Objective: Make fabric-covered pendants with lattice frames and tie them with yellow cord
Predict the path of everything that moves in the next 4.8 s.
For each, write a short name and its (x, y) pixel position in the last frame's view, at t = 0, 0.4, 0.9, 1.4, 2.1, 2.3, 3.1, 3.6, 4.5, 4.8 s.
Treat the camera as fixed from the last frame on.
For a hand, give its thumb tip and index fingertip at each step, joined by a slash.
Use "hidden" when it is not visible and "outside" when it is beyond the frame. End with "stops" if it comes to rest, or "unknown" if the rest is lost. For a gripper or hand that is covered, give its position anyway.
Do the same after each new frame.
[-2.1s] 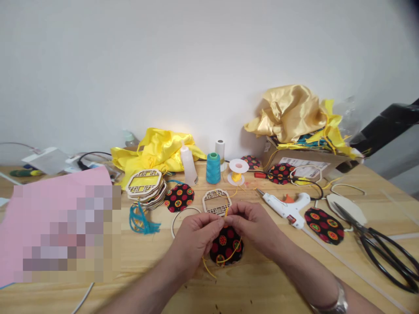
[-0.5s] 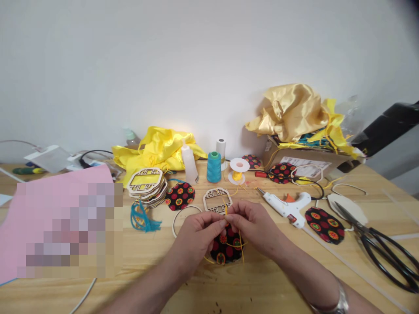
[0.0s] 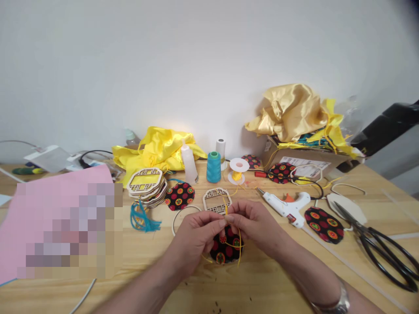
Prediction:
yellow cord: (227, 218) (227, 218) (227, 217) (221, 213) (215, 216) (216, 212) (227, 216) (226, 215) (230, 210) (233, 214)
left hand: (228, 220)/(229, 227) (228, 218)/(229, 225) (228, 220)/(229, 226) (222, 210)/(222, 216) (219, 210)/(217, 212) (221, 211)/(219, 211) (228, 215)/(231, 220) (228, 215)/(230, 225) (218, 215)/(222, 216) (225, 230)/(235, 234)
right hand: (226, 217)/(228, 221) (225, 217)/(228, 221) (224, 216)/(229, 221) (228, 211)/(227, 221) (212, 269)/(211, 261) (215, 258)/(216, 252) (226, 212)/(232, 219) (225, 212)/(228, 219) (235, 204)/(236, 214) (232, 202)/(236, 213)

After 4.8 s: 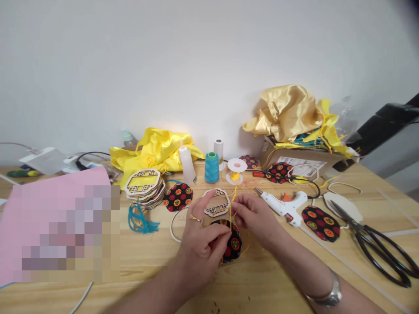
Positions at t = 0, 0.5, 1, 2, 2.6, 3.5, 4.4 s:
yellow cord: (231, 214) (228, 215) (224, 219) stops
left hand: (223, 230)/(233, 234) (225, 229)/(227, 226) (226, 220)/(227, 226) stops
right hand: (230, 202)/(233, 213) (225, 212)/(232, 219) (223, 219)/(228, 225) (221, 218)/(227, 224) stops

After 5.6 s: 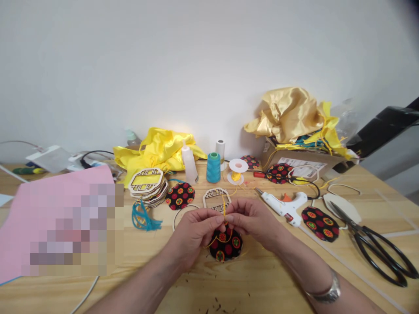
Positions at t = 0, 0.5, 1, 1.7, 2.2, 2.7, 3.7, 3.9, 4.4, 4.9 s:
yellow cord: (225, 216) (226, 218) (219, 212) (217, 213) (225, 217) (225, 216) (228, 211) (233, 213) (232, 211) (227, 216)
left hand: (224, 216)/(225, 222) (227, 218)/(228, 226) (218, 207)/(218, 213) (218, 207)/(217, 210) (228, 217)/(228, 221) (230, 218)/(231, 221) (220, 216)/(224, 221) (226, 229)/(234, 232) (230, 230)/(231, 225) (228, 217)/(229, 223)
right hand: (223, 217)/(227, 218) (225, 219)/(228, 220) (226, 211)/(229, 221) (222, 223)/(221, 227) (224, 210)/(232, 217) (226, 210)/(232, 217) (235, 204)/(235, 211) (235, 202)/(236, 210) (229, 207)/(235, 213) (226, 215)/(229, 221)

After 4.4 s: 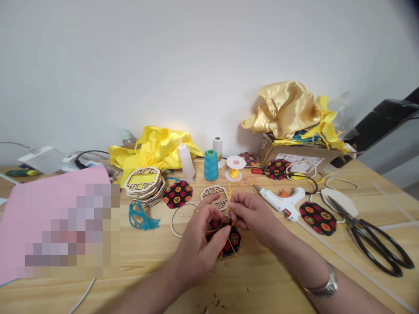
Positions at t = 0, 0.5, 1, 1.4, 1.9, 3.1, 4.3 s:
yellow cord: (229, 208) (224, 213) (225, 215) (224, 216) (219, 212) (219, 213) (216, 209)
left hand: (227, 227)/(229, 222) (225, 215)/(226, 220) (226, 216)/(226, 222) (226, 216)/(227, 223) (219, 208)/(219, 212) (218, 211)/(219, 212) (217, 211)/(221, 213)
right hand: (226, 204)/(232, 210) (224, 212)/(227, 218) (222, 214)/(226, 218) (222, 214)/(226, 218) (224, 208)/(224, 219) (223, 199)/(221, 208) (214, 207)/(221, 211)

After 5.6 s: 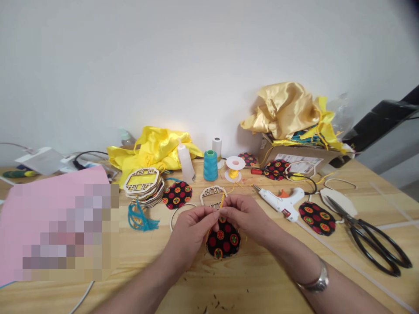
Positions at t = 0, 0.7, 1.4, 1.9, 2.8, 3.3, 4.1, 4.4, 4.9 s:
left hand: (222, 212)/(223, 220) (223, 227)/(231, 233) (222, 213)/(225, 213) (222, 213)/(224, 217) (216, 205)/(217, 209) (214, 205)/(213, 208) (223, 211)/(223, 216) (226, 212)/(224, 221) (222, 211)/(219, 221)
right hand: (220, 210)/(225, 216) (224, 201)/(229, 209) (222, 210)/(225, 217) (221, 211)/(224, 216) (220, 213)/(221, 221) (211, 243)/(212, 244) (220, 207)/(226, 214) (222, 206)/(227, 214) (219, 211)/(224, 216)

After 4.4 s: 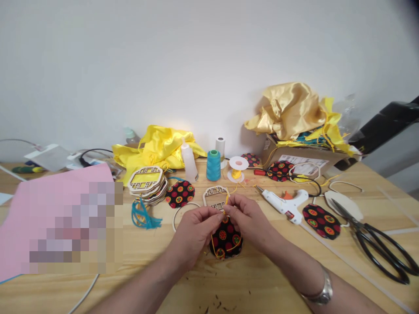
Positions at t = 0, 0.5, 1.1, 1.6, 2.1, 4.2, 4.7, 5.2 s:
left hand: (229, 212)/(227, 221) (224, 211)/(221, 221) (219, 212)/(222, 217) (227, 226)/(229, 230) (225, 213)/(228, 215) (220, 207)/(218, 208) (220, 207)/(219, 210) (220, 206)/(219, 213)

